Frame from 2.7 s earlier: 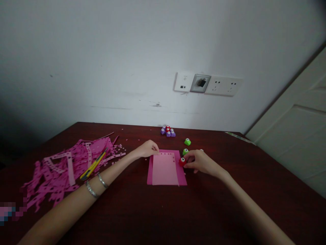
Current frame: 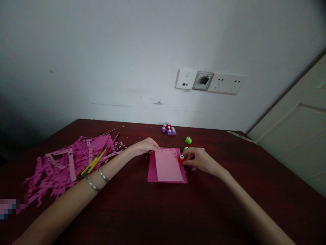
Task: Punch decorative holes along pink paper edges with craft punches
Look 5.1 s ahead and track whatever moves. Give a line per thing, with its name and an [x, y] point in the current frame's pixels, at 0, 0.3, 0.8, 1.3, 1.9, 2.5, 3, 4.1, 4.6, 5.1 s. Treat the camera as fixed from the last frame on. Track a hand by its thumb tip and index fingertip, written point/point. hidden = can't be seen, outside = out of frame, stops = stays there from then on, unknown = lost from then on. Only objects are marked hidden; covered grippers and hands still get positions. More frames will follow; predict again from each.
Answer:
red craft punch: [181, 159] [181, 159] [181, 158] [181, 159] [181, 159] [178, 163] stops
left hand: [160, 152]/[161, 153] [160, 152]/[161, 153] [160, 151]/[161, 152] [159, 151]/[160, 152] [159, 150]/[159, 151] [162, 155]/[161, 156] [162, 155]/[161, 152] [167, 155]/[162, 161] [182, 164]/[172, 166] [182, 163]/[172, 166]
right hand: [183, 163]/[181, 159] [183, 162]/[181, 158] [183, 162]/[181, 158] [182, 162]/[182, 159] [182, 162]/[181, 158] [179, 167]/[178, 164] [179, 159]/[183, 162] [174, 159]/[186, 173] [174, 160]/[185, 173] [173, 161]/[185, 171]

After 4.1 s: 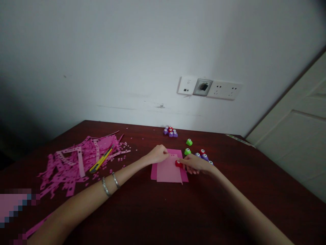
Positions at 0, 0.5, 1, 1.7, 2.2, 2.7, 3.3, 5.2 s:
red craft punch: [179, 164] [179, 165] [178, 163] [179, 166] [179, 166] [179, 167] [179, 166] [194, 162]
left hand: [169, 155]/[164, 160] [184, 163]/[174, 165] [184, 162]/[174, 165] [184, 162]/[174, 167] [183, 163]/[174, 167] [183, 164]/[174, 167] [180, 157]/[173, 159] [172, 171]/[170, 161]

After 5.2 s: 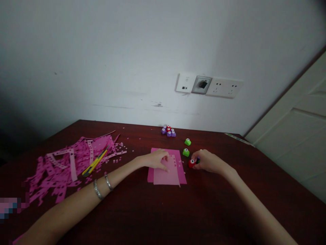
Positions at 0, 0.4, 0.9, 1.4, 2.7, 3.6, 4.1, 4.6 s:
purple craft punch: [164, 132] [164, 132] [164, 132] [164, 132] [167, 144] [175, 162] [179, 163] [182, 165]
left hand: [170, 173]/[168, 162] [170, 173]/[168, 162] [168, 171]/[165, 160] [162, 136]/[160, 135] [167, 148]/[166, 144] [175, 168]/[174, 162] [169, 162]/[169, 157] [155, 155]/[154, 153]
right hand: [195, 167]/[193, 164] [186, 157]/[189, 164] [180, 163]/[181, 168] [180, 163]/[179, 166] unknown

